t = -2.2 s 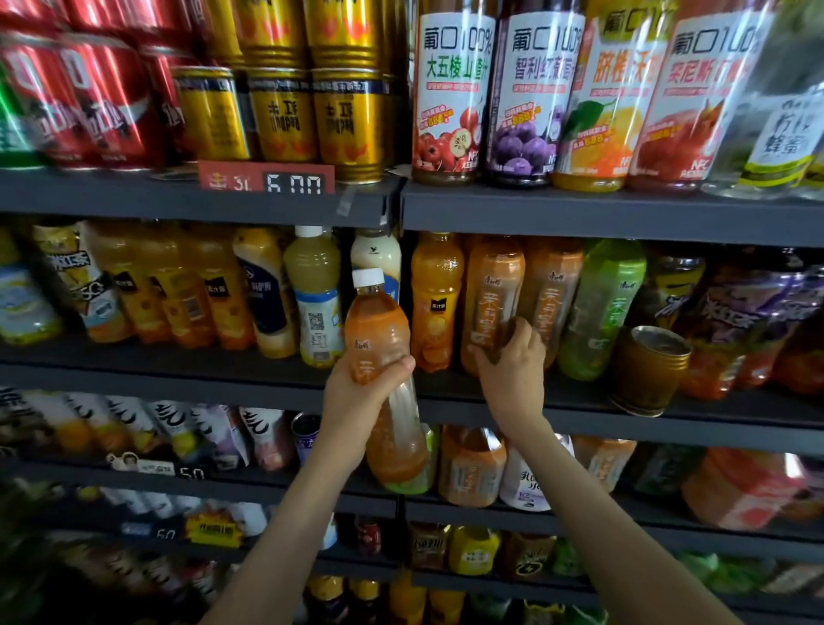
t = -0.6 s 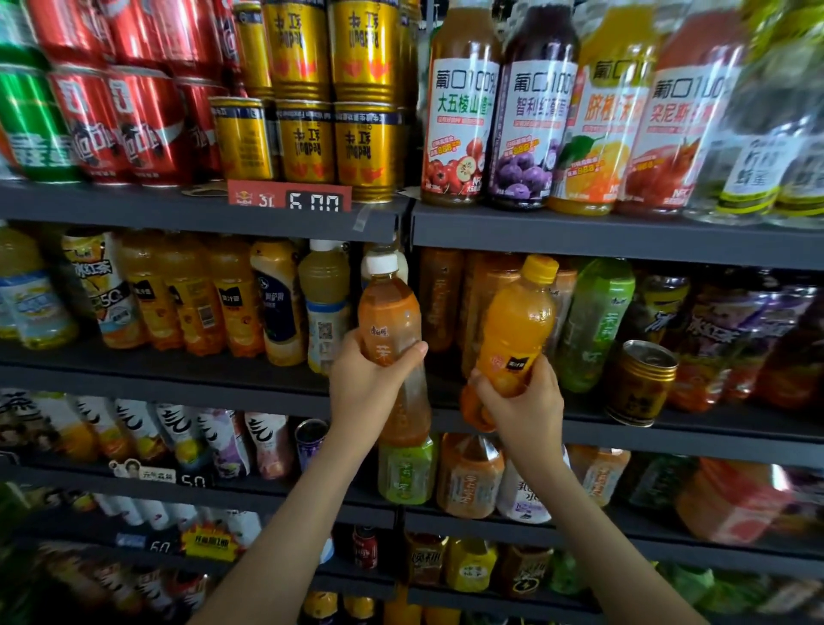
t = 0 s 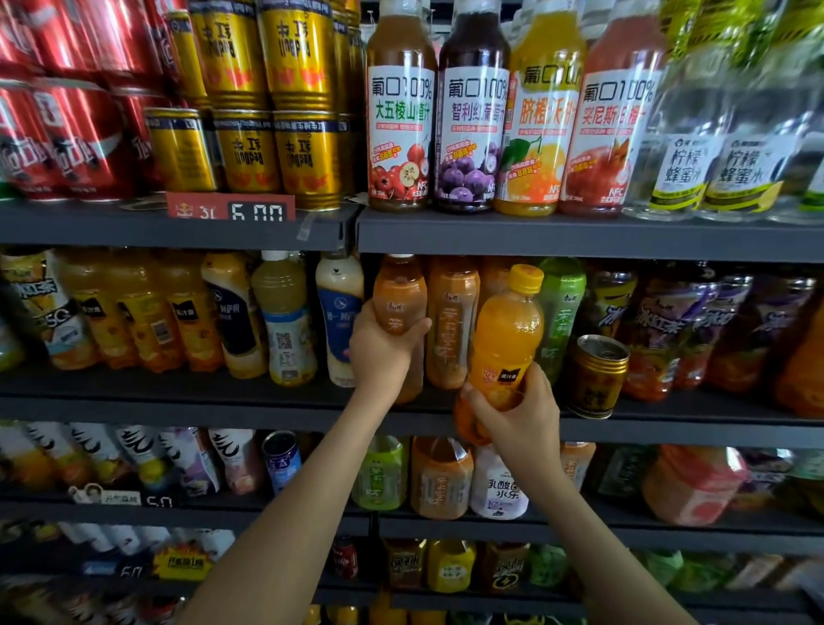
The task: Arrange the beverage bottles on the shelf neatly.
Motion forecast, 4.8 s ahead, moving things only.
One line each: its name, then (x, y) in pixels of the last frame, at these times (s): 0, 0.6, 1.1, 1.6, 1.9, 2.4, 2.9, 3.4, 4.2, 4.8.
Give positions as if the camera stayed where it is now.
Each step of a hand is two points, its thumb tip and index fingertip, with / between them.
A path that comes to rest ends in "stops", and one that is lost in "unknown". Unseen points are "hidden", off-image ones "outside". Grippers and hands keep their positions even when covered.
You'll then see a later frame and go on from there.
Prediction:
amber tea bottle with white cap: (400, 325) (417, 319) stops
orange juice bottle with yellow cap: (500, 357) (435, 378) (206, 416) outside outside (18, 331) (36, 326) (19, 313) outside hidden
iced tea bottle with white cap and yellow-white label: (49, 307) (49, 307) (49, 307) (49, 307) (49, 307) (38, 306) (67, 304) outside outside (315, 452)
left hand: (428, 316)/(392, 302) (425, 373)/(414, 352) (242, 429)/(213, 404) outside outside (18, 334)/(15, 325) (70, 320)/(54, 310) outside outside (278, 506)/(298, 444)
right hand: (465, 387)/(501, 367) (408, 411)/(436, 383) (208, 454)/(226, 415) outside outside (26, 354)/(53, 343) (34, 340)/(96, 328) (17, 328)/(73, 311) outside (250, 463)/(283, 448)

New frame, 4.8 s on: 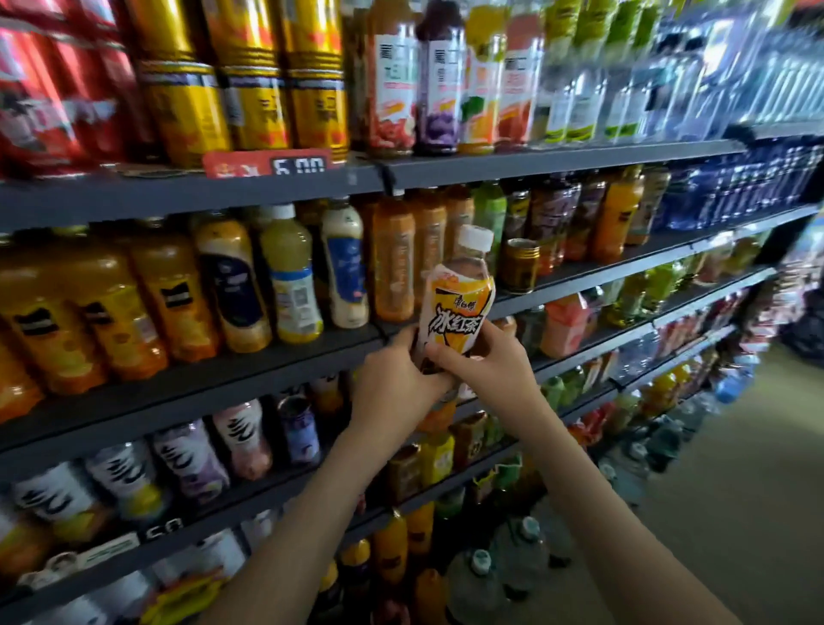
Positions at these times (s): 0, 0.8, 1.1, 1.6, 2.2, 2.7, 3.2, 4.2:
iced tea bottle with white cap and yellow-white label: (453, 329) (698, 230) (711, 214) (694, 209) (701, 219) (695, 203) (681, 208) (666, 199)
left hand: (459, 362)/(437, 330) (661, 232)/(644, 222) (662, 216)/(627, 203) (679, 210)/(665, 196) (669, 211)/(643, 203) (671, 206)/(648, 203) (667, 208)/(643, 205) (672, 205)/(662, 196)
right hand: (427, 344)/(437, 331) (687, 228)/(694, 224) (707, 211)/(713, 210) (702, 204)/(701, 204) (713, 209)/(708, 213) (709, 200)/(704, 200) (697, 195)/(692, 202) (685, 197)/(692, 185)

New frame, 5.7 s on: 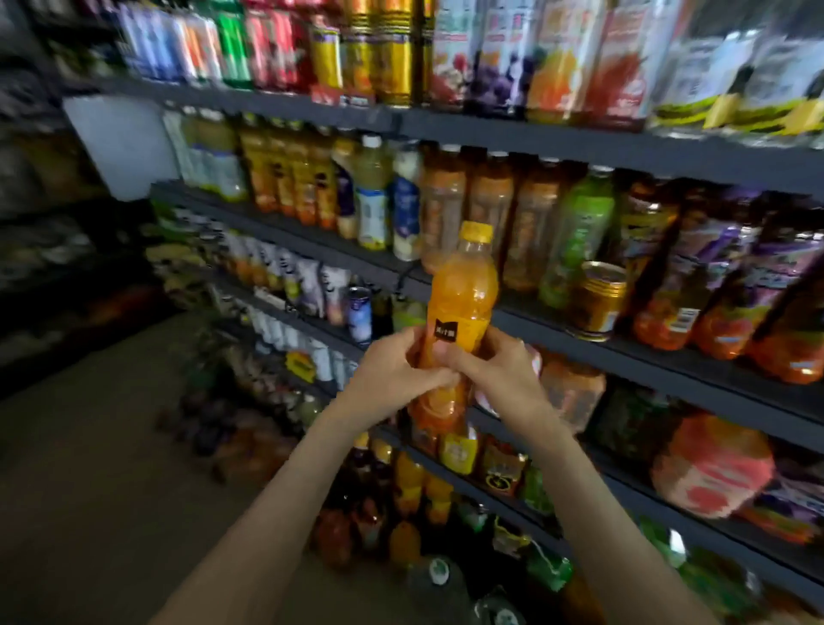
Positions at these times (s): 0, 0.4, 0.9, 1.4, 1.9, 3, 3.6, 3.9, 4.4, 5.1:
orange juice bottle with yellow cap: (453, 329) (256, 274) (168, 196) (194, 161) (231, 163) (226, 158) (241, 160) (247, 161) (243, 171) (243, 171)
pale yellow drink bottle with blue label: hidden (215, 150) (215, 150) (215, 150) (215, 150) (218, 155) (235, 162) (235, 159) (223, 167) (223, 167)
left hand: (464, 378)/(460, 346) (244, 294)/(241, 276) (173, 211)/(164, 198) (189, 174)/(186, 163) (218, 172)/(221, 162) (210, 178)/(201, 162) (219, 181)/(213, 168) (218, 178)/(213, 164) (224, 181)/(229, 165) (418, 273)/(429, 260)
right hand: (435, 345)/(442, 339) (219, 279)/(234, 272) (208, 183)/(215, 178) (238, 185)/(259, 176) (242, 174)/(268, 165) (220, 177)/(240, 169) (220, 180)/(241, 171) (224, 176)/(245, 166) (231, 179)/(242, 174) (453, 305)/(481, 311)

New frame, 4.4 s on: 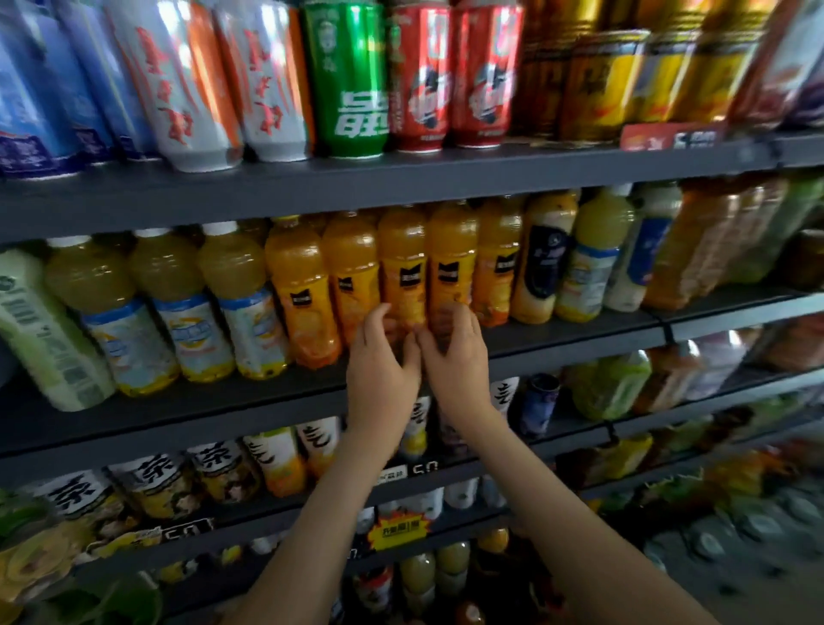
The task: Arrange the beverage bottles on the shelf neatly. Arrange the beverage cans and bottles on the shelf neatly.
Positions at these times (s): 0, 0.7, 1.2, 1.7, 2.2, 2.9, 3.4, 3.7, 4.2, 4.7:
gold Red Bull can: (805, 258) (805, 258) (822, 267) outside (804, 169) outside outside outside outside hidden
left hand: (412, 333)/(387, 304) outside outside outside outside/(792, 165) outside outside (680, 35)/outside outside outside/(813, 258)
right hand: (420, 324)/(433, 307) outside outside outside outside/(808, 157) outside (670, 40)/outside (672, 53)/(697, 6) outside outside

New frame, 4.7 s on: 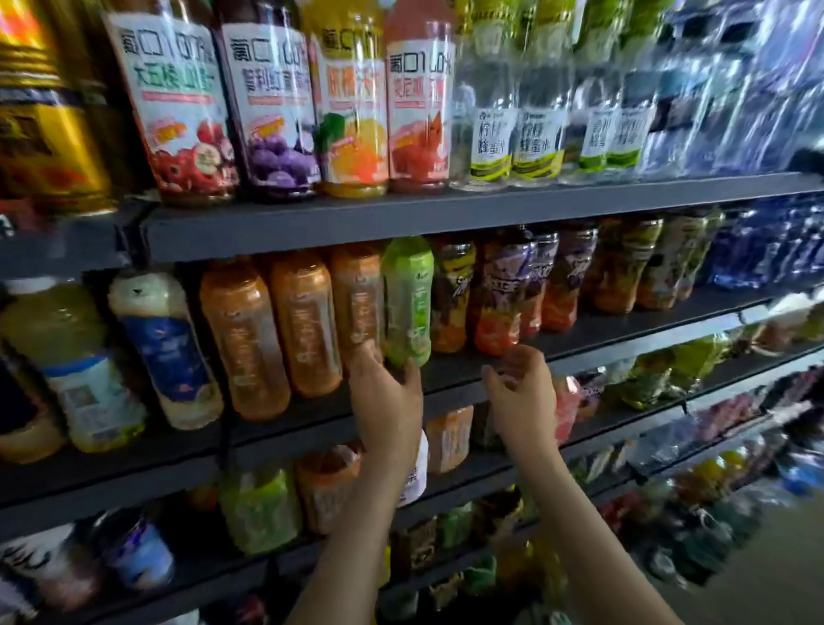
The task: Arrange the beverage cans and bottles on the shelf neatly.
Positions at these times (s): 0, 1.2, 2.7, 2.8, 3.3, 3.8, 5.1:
green tea bottle with white cap: (408, 303) (423, 319) (411, 302) stops
iced tea bottle with purple label: (503, 291) (503, 291) (536, 284) (547, 282) (598, 283) (636, 278) (545, 290)
left hand: (409, 355)/(380, 339) (463, 335)/(419, 345) (477, 318)/(453, 302) (482, 319)/(457, 301) (529, 308)/(514, 300) (555, 298)/(530, 282) (483, 310)/(438, 289)
right hand: (485, 363)/(504, 350) (452, 333)/(439, 318) (519, 310)/(525, 304) (525, 309)/(533, 307) (577, 301)/(580, 299) (618, 295)/(625, 291) (536, 314)/(542, 299)

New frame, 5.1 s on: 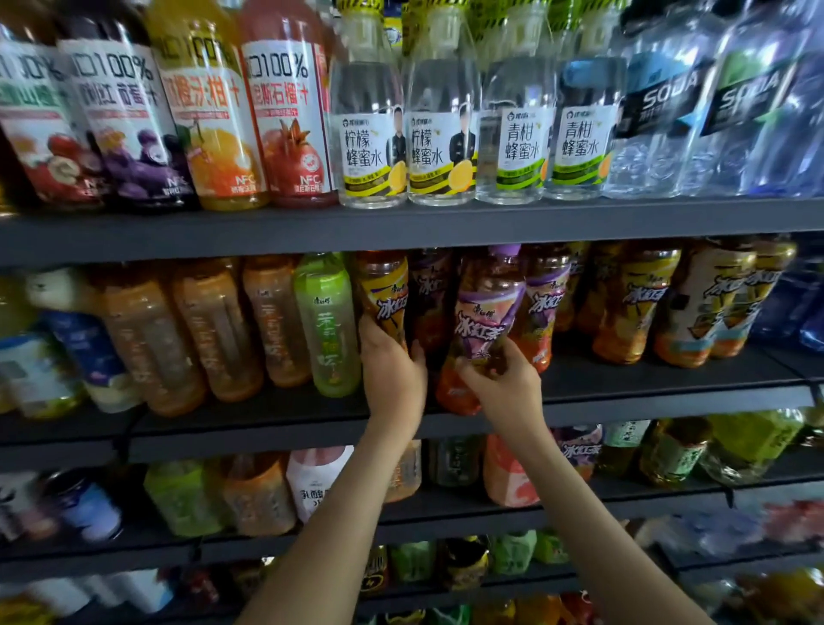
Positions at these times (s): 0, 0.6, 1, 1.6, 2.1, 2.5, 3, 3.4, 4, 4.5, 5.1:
iced tea bottle with purple label: (480, 330) (465, 322) (433, 310) (441, 312) stops
iced tea bottle with yellow cap and yellow label: (385, 309) (385, 313) (345, 336) (514, 327) (679, 326) (611, 305) (619, 301) (626, 300) (621, 297) (646, 305) hidden
iced tea bottle with purple label: (541, 307) (541, 307) (541, 307) (541, 307) (541, 307) (554, 301) (541, 303) (544, 303) (562, 298) (589, 308) hidden
left hand: (413, 342)/(363, 312) (407, 348)/(362, 322) (375, 367)/(332, 342) (513, 384)/(471, 336) (623, 369)/(599, 319) (558, 351)/(534, 308) (550, 331)/(512, 327) (539, 337)/(512, 331) (556, 334)/(517, 317) (439, 400)/(408, 374) (114, 496)/(102, 472)
right hand: (459, 358)/(473, 341) (447, 354)/(486, 328) (424, 339)/(457, 318) (482, 375)/(510, 341) (632, 348)/(658, 321) (583, 330)/(619, 293) (600, 330)/(618, 314) (603, 332)/(620, 317) (601, 343)/(619, 313) (465, 397)/(473, 364) (157, 475)/(172, 436)

